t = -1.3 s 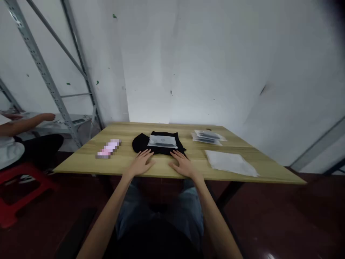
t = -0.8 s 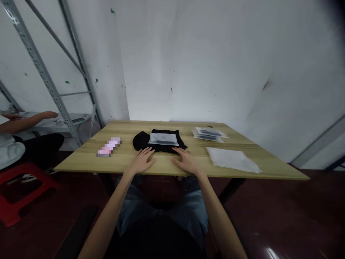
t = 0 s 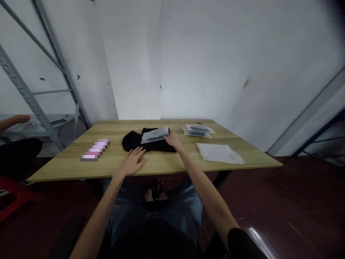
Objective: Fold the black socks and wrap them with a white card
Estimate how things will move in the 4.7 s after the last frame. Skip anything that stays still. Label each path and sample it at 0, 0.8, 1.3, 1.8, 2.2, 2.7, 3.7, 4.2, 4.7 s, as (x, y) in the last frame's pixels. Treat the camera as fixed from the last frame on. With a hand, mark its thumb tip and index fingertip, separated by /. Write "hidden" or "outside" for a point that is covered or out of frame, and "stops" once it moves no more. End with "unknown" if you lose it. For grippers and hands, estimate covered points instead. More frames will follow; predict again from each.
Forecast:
translucent packet of black socks: (155, 135) (197, 124) stops
left hand: (147, 158)/(146, 150) (147, 158)/(146, 150) (147, 159)/(147, 151) (147, 158)/(147, 151) (146, 159)/(147, 152) (143, 152)/(145, 150) (145, 130)/(147, 126) (134, 140)/(136, 138) (130, 136)/(132, 133)
right hand: (164, 136)/(165, 135) (210, 124)/(207, 120) unknown

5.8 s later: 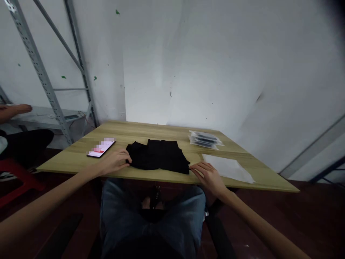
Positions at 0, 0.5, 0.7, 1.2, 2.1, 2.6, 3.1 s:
pile of black socks: (158, 156) (158, 156) (158, 156) (158, 155) (156, 148) stops
black sock pair: (158, 158) (159, 158) (158, 155) (157, 157) (155, 149) stops
left hand: (130, 163)/(131, 163) (132, 150)/(133, 149) (134, 144)/(135, 143) (142, 150)/(142, 142) (135, 137)/(132, 140) (135, 136)/(132, 135) (143, 131)/(140, 127)
right hand: (193, 170)/(189, 169) (192, 158)/(189, 158) (188, 150)/(186, 150) (170, 155)/(169, 147) (171, 146)/(171, 140) stops

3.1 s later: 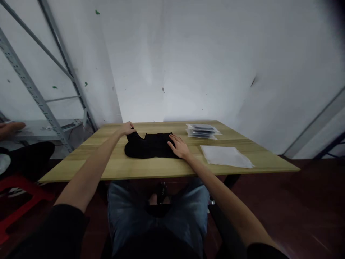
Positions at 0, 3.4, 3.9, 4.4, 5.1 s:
black sock pair: (150, 146) (152, 141) (153, 140) (165, 141) (160, 143)
left hand: (138, 131)/(135, 128) (147, 137)/(145, 138) (151, 135)/(149, 135) unknown
right hand: (169, 141)/(169, 135) (150, 152)/(152, 144) (151, 149)/(158, 139) (172, 139)/(173, 142) (170, 141)/(170, 143)

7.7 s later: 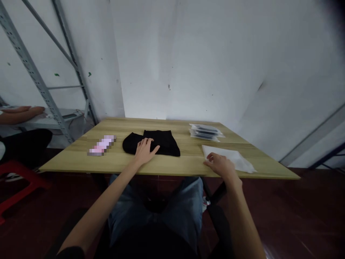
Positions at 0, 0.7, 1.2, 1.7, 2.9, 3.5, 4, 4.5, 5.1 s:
white translucent packaging sleeve: (229, 158) (177, 151) (162, 143) (162, 142) (156, 141) (167, 139) (167, 140) (165, 137) (160, 134)
left hand: (158, 147)/(154, 142) (160, 152)/(166, 146) (148, 143)/(155, 137) (153, 140)/(152, 137) (163, 151)/(166, 151) (151, 141)/(152, 142) (155, 143)/(155, 141) (153, 146)/(152, 140) (151, 143)/(151, 144)
right hand: (208, 161)/(208, 159) (158, 153)/(155, 152) (181, 150)/(179, 146) (173, 154)/(172, 150) (169, 151)/(166, 150) (187, 143)/(185, 142) (179, 145)/(182, 142) (172, 150)/(176, 145) (173, 148)/(170, 145)

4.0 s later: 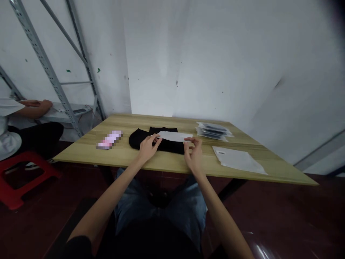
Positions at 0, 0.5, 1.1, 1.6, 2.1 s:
white translucent packaging sleeve: (175, 137) (172, 134) (168, 130) (157, 126) (154, 127)
left hand: (161, 140)/(161, 137) (159, 142)/(158, 136) (157, 139)/(158, 140) (156, 139)/(159, 136) (154, 137)/(156, 134)
right hand: (187, 142)/(189, 140) (178, 146)/(182, 142) (180, 145)/(177, 142) (163, 139)/(158, 139) (157, 134)/(158, 134)

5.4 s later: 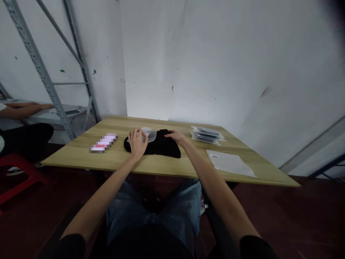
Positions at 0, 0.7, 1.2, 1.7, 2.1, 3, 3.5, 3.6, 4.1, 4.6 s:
black sock pair: (163, 139) (162, 138) (162, 136) (158, 138) (155, 139) stops
left hand: (144, 135)/(145, 135) (150, 138)/(150, 140) (150, 139)/(150, 140) (150, 139)/(151, 139) (151, 139)/(151, 139) (153, 140)/(156, 140) (151, 143)/(151, 135) (150, 143)/(150, 134) (145, 143)/(148, 133) (149, 143)/(152, 135)

